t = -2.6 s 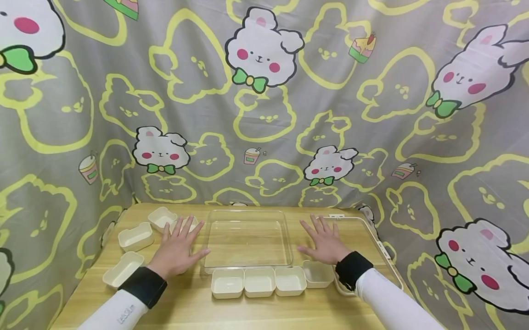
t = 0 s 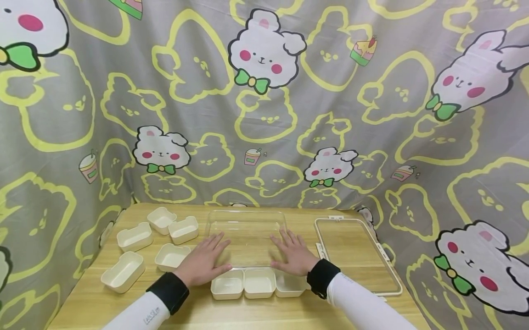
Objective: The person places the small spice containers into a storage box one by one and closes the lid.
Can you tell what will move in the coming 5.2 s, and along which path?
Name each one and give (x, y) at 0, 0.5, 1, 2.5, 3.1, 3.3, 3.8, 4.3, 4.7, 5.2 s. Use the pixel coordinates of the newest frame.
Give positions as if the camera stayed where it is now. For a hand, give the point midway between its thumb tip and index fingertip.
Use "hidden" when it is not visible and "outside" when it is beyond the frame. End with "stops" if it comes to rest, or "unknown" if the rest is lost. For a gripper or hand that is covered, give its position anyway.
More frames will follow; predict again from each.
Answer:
left hand: (230, 255) (229, 260) (226, 267) (222, 274) (207, 258) (196, 256) (178, 268) (174, 272) (175, 273) (176, 267)
right hand: (271, 252) (269, 254) (270, 258) (274, 271) stops

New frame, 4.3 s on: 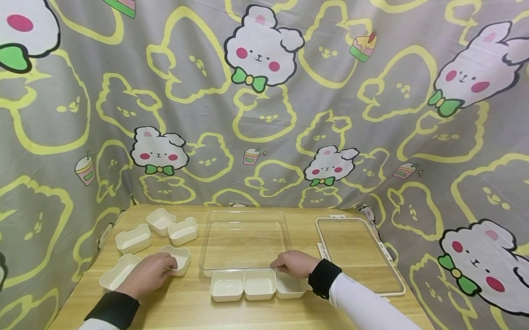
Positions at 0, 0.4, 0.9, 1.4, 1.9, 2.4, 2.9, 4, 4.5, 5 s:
small cream plastic container: (174, 260) (175, 260) (176, 261) (181, 247) (196, 233) (212, 229) (221, 231) (219, 235) (220, 232) (220, 228)
left hand: (173, 275) (174, 275) (175, 270) (181, 255) (197, 239) (213, 235) (221, 238) (221, 244) (221, 239) (222, 234)

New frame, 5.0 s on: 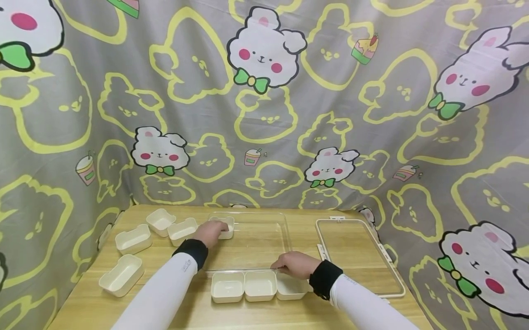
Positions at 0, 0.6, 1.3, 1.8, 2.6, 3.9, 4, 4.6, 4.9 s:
left hand: (222, 235) (222, 232) (222, 232) (223, 231) (213, 226) (187, 237) stops

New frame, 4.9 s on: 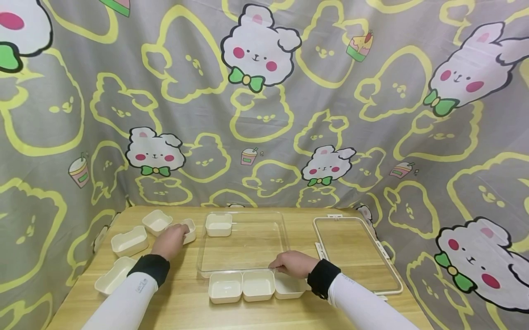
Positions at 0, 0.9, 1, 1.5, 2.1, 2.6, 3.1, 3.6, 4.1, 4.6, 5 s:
small cream plastic container: (183, 231) (192, 222) (196, 221) (209, 224) (216, 232) (218, 242) stops
left hand: (184, 238) (194, 228) (197, 228) (210, 231) (217, 241) (218, 250) (217, 254) (217, 252) (217, 250) (219, 250) (217, 245)

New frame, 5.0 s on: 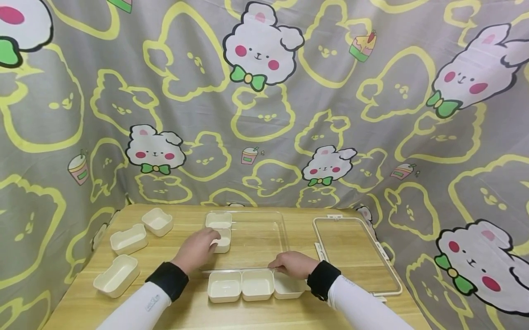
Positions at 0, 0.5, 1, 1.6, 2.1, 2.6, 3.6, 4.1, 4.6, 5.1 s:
small cream plastic container: (116, 276) (116, 276) (116, 276) (116, 276) (117, 274) (119, 274) (151, 255) (177, 244) (198, 241) (212, 243)
left hand: (217, 244) (191, 241) (157, 252) (129, 267) (129, 272) (132, 272) (157, 259) (183, 250) (202, 250) (214, 255)

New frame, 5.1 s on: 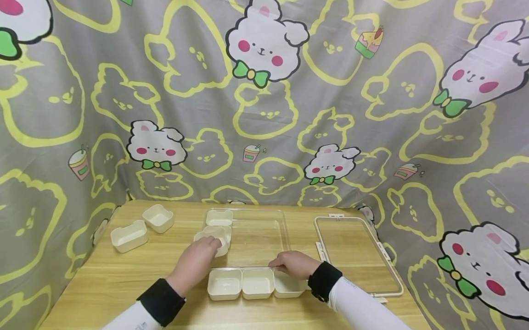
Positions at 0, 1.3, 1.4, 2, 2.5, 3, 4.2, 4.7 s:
small cream plastic container: (212, 241) (215, 256) stops
left hand: (214, 253) (216, 267) (217, 268) (215, 267) (213, 263) (198, 242) (139, 231) (134, 240)

